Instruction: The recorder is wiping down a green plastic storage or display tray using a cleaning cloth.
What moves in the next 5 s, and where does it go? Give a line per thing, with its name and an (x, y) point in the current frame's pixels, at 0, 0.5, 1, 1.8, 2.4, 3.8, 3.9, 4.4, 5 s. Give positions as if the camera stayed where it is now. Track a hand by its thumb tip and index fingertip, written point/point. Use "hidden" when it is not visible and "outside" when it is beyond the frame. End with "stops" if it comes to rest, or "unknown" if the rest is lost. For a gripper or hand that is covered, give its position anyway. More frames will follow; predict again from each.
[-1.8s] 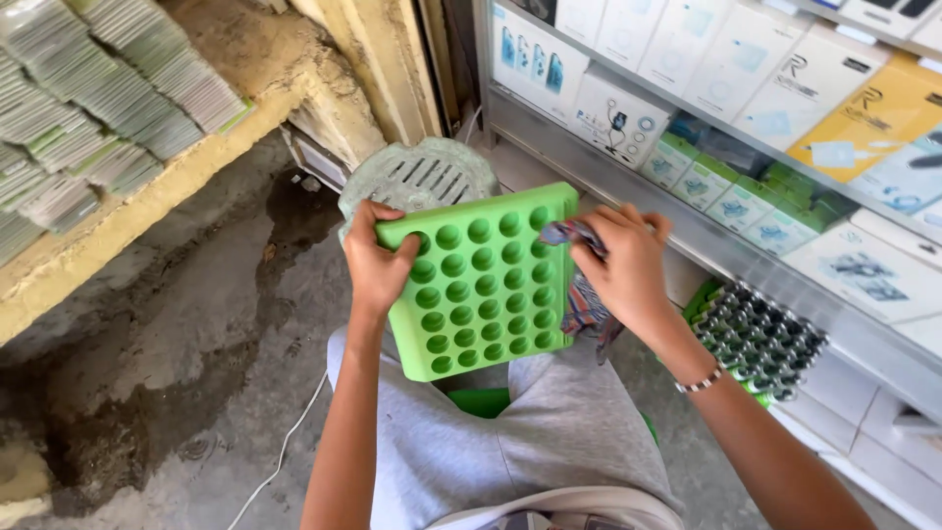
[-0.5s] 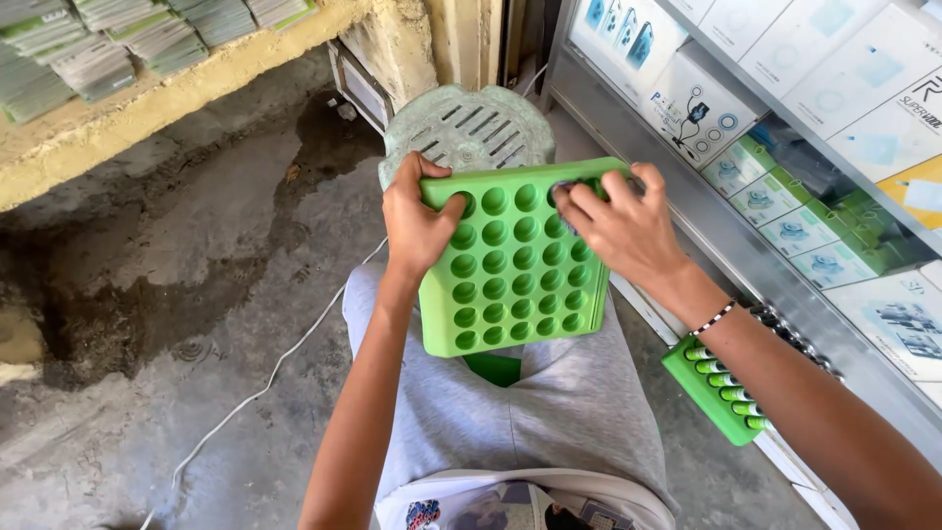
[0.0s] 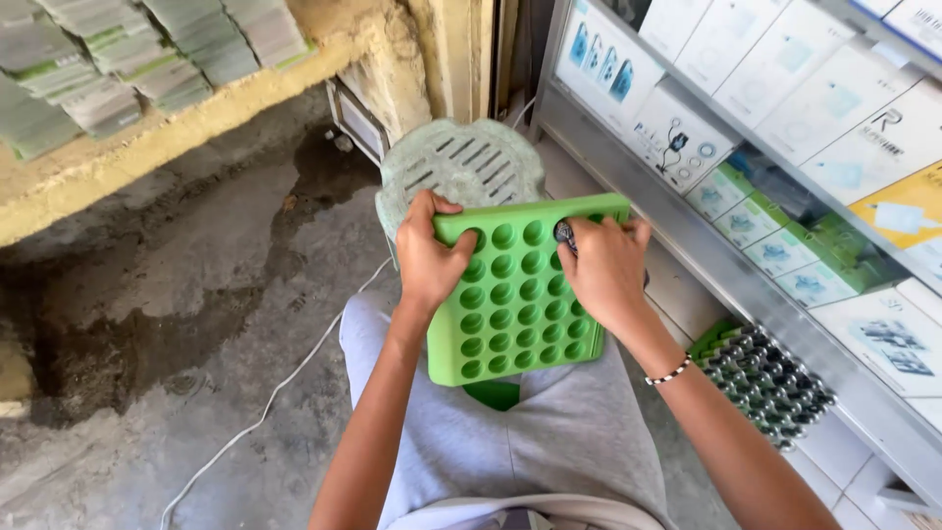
striped patterned cleaning cloth: (574, 241) (574, 264) (579, 250) (582, 270) (581, 297) (590, 267) (610, 309) (604, 302) (612, 282)
left hand: (469, 235)/(453, 213) (458, 238)/(446, 216) (458, 248)/(448, 228) (438, 254)/(429, 236) (453, 247)/(445, 228) (474, 251)/(465, 230) (462, 252)/(452, 232) (456, 253)/(447, 233) (470, 256)/(458, 237)
right hand: (559, 249)/(568, 237) (559, 255)/(556, 233) (584, 234)/(578, 239) (576, 270)/(559, 243) (565, 236)/(559, 253) (580, 270)/(578, 247) (590, 269)/(572, 255) (582, 264)/(574, 241) (581, 249)/(574, 245)

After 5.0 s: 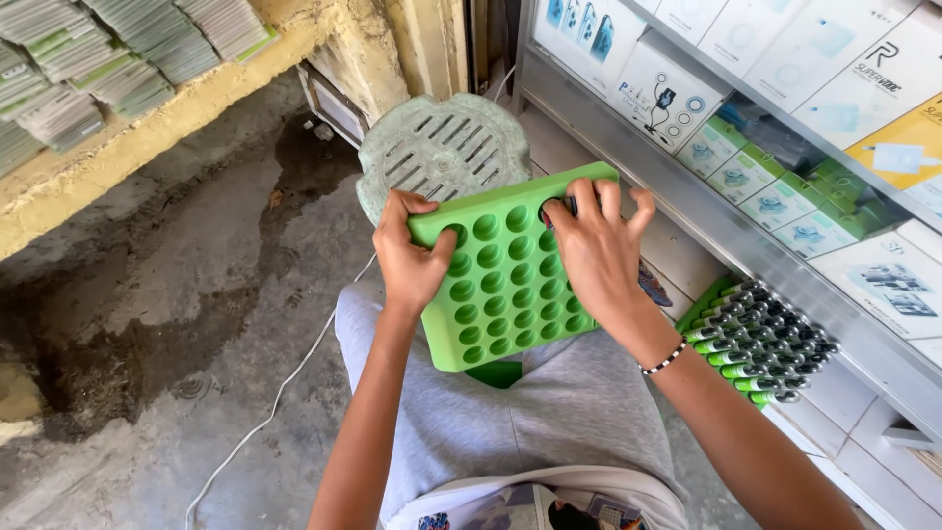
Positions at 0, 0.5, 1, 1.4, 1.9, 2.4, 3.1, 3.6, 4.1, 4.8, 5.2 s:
green plastic tray with round holes: (514, 266) (517, 266) (519, 270) (517, 270) (520, 270) (516, 271) (508, 265) (508, 270) (495, 263) stops
striped patterned cleaning cloth: (596, 250) (567, 237) (576, 268) (572, 276) (586, 231) (592, 237) (558, 221) (620, 269) (553, 278) (591, 283) (573, 231)
left hand: (445, 234)/(431, 214) (450, 232)/(435, 211) (457, 227)/(440, 205) (463, 225)/(446, 204) (466, 221)/(449, 197) (462, 222)/(445, 197) (444, 222)/(427, 197) (437, 226)/(424, 204) (422, 214)/(414, 192) (416, 216)/(409, 194) (408, 226)/(401, 205)
right hand: (562, 218)/(554, 214) (567, 226)/(559, 210) (563, 223)/(560, 211) (551, 221)/(558, 244) (597, 206)/(576, 207) (583, 217)/(573, 205) (560, 230)/(555, 203) (602, 226)/(597, 222) (548, 236)/(563, 211) (510, 262)/(497, 240) (586, 178)/(587, 146)

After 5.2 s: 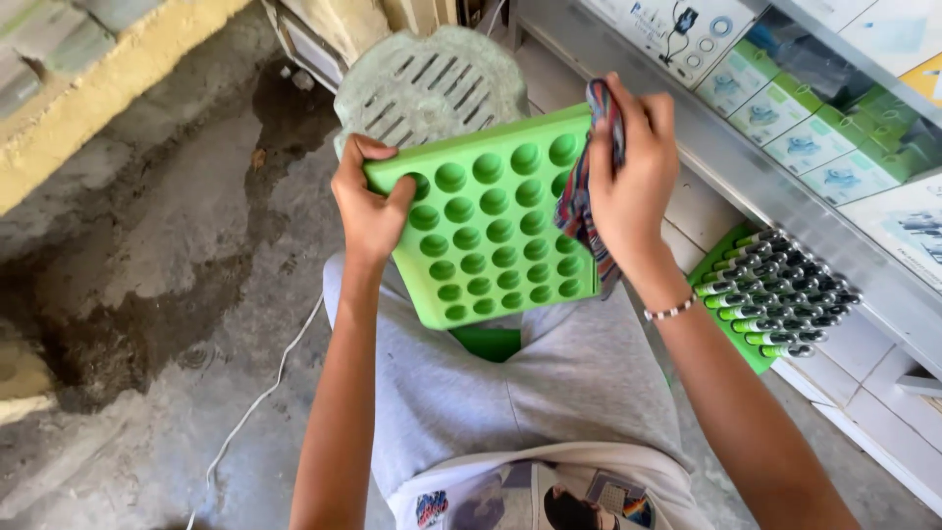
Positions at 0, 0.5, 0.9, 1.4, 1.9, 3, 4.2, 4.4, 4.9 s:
striped patterned cleaning cloth: (587, 184) (582, 263) (613, 252) (553, 238) (546, 248) (611, 216) (568, 177) (552, 185) (563, 203)
left hand: (399, 181)/(390, 158) (396, 177)/(387, 154) (422, 170)/(411, 145) (394, 171)/(383, 144) (445, 177)/(441, 118) (513, 132)/(499, 103) (504, 140)/(493, 119) (504, 133)/(489, 111) (493, 138)/(481, 119)
right hand: (603, 119)/(606, 79) (508, 307)/(491, 304) (553, 258)/(548, 219) (543, 200)/(553, 170) (538, 219)/(537, 187) (606, 216)/(597, 176) (564, 173)/(561, 176) (555, 205)/(553, 180) (559, 218)/(543, 176)

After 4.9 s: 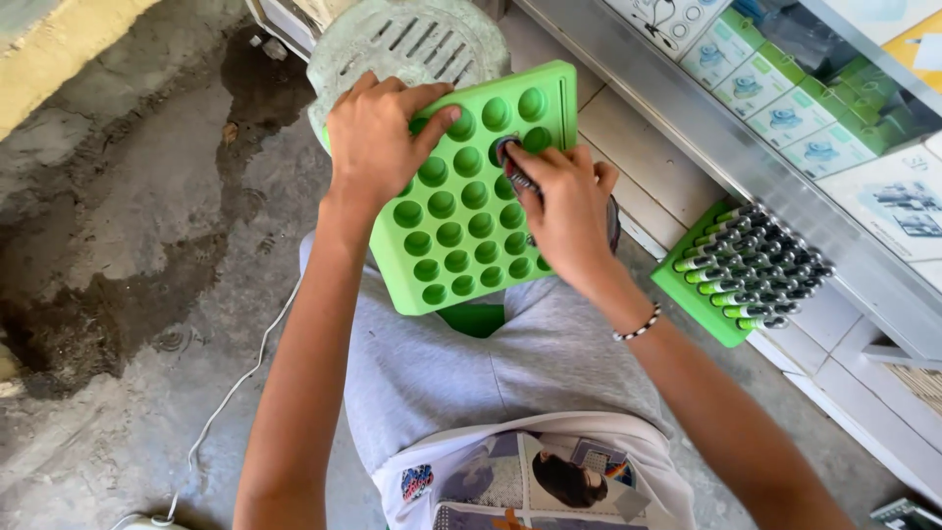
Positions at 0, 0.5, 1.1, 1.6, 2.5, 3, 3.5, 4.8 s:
green plastic tray with round holes: (459, 190) (471, 190) (467, 206) (480, 203) (474, 196) (495, 186) (495, 190) (470, 192)
striped patterned cleaning cloth: (527, 177) (519, 161) (511, 166) (520, 167) (523, 167) (546, 143) (540, 155) (553, 200)
left hand: (453, 110)/(441, 89) (458, 112)/(445, 87) (458, 113)/(446, 95) (471, 110)/(458, 91) (469, 110)/(463, 90) (496, 91)/(488, 71) (496, 94)/(482, 70) (457, 110)/(457, 88)
right hand: (524, 192)/(506, 149) (514, 179)/(507, 153) (513, 188)/(506, 162) (526, 191)/(523, 157) (513, 182)/(518, 167) (561, 148)/(548, 145) (540, 176)/(539, 148) (485, 160)/(500, 158)

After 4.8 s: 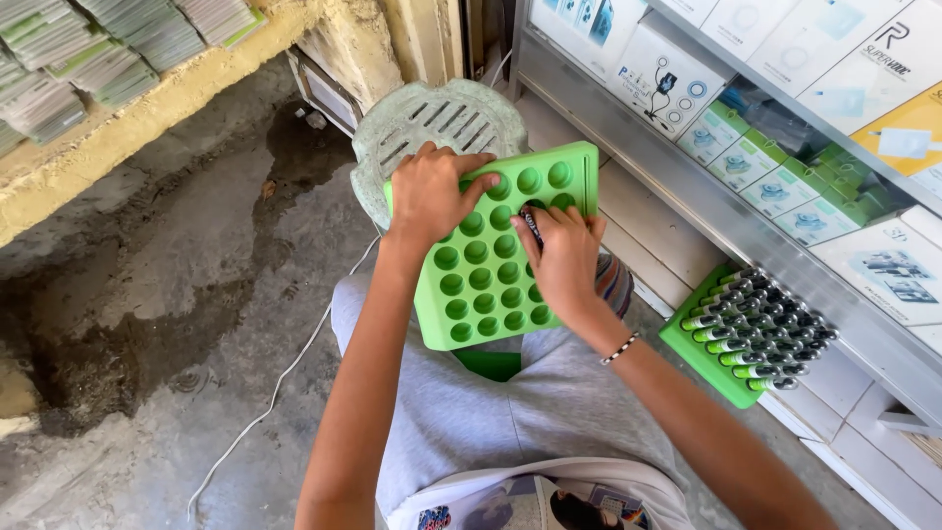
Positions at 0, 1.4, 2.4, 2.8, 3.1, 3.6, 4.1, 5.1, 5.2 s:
striped patterned cleaning cloth: (571, 256) (559, 227) (564, 235) (540, 225) (550, 231) (595, 239) (539, 225) (541, 230) (547, 230)
left hand: (490, 179)/(490, 161) (498, 178)/(494, 160) (486, 183)/(486, 163) (495, 184)/(495, 162) (505, 198)/(504, 176) (487, 180)/(487, 162) (497, 183)/(493, 164) (503, 187)/(499, 167) (504, 185)/(499, 165)
right hand: (513, 220)/(525, 219) (563, 246)/(551, 219) (553, 232)/(540, 213) (551, 240)/(534, 220) (563, 235)/(552, 228) (578, 195)/(564, 186) (552, 235)/(542, 216) (541, 247)/(542, 227) (538, 243)/(542, 232)

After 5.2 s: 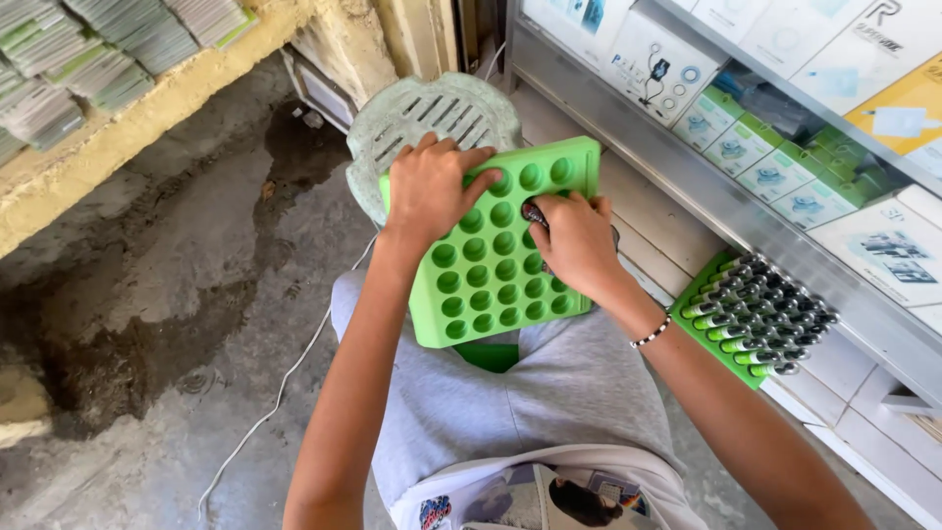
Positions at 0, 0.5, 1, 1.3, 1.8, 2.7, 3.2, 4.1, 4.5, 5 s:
green plastic tray with round holes: (495, 243) (496, 242) (492, 241) (487, 237) (485, 238) (482, 234) (476, 236) (484, 246) (454, 259) (453, 267)
striped patterned cleaning cloth: (540, 218) (537, 209) (541, 218) (552, 265) (533, 237) (554, 237) (574, 254) (561, 251) (496, 262) (534, 262)
left hand: (496, 175)/(491, 155) (491, 170)/(488, 153) (491, 168)/(481, 150) (477, 168)/(471, 152) (477, 172)/(469, 156) (474, 174)/(468, 154) (470, 180)/(467, 162) (463, 187)/(458, 165) (421, 200)/(409, 174) (438, 203)/(428, 179)
right hand: (532, 231)/(536, 220) (549, 219)/(536, 209) (539, 223)/(524, 211) (543, 239)/(534, 236) (537, 247)/(528, 225) (566, 246)/(541, 228) (526, 258)/(518, 239) (519, 257)/(515, 233) (498, 272)/(483, 251) (521, 271)/(514, 256)

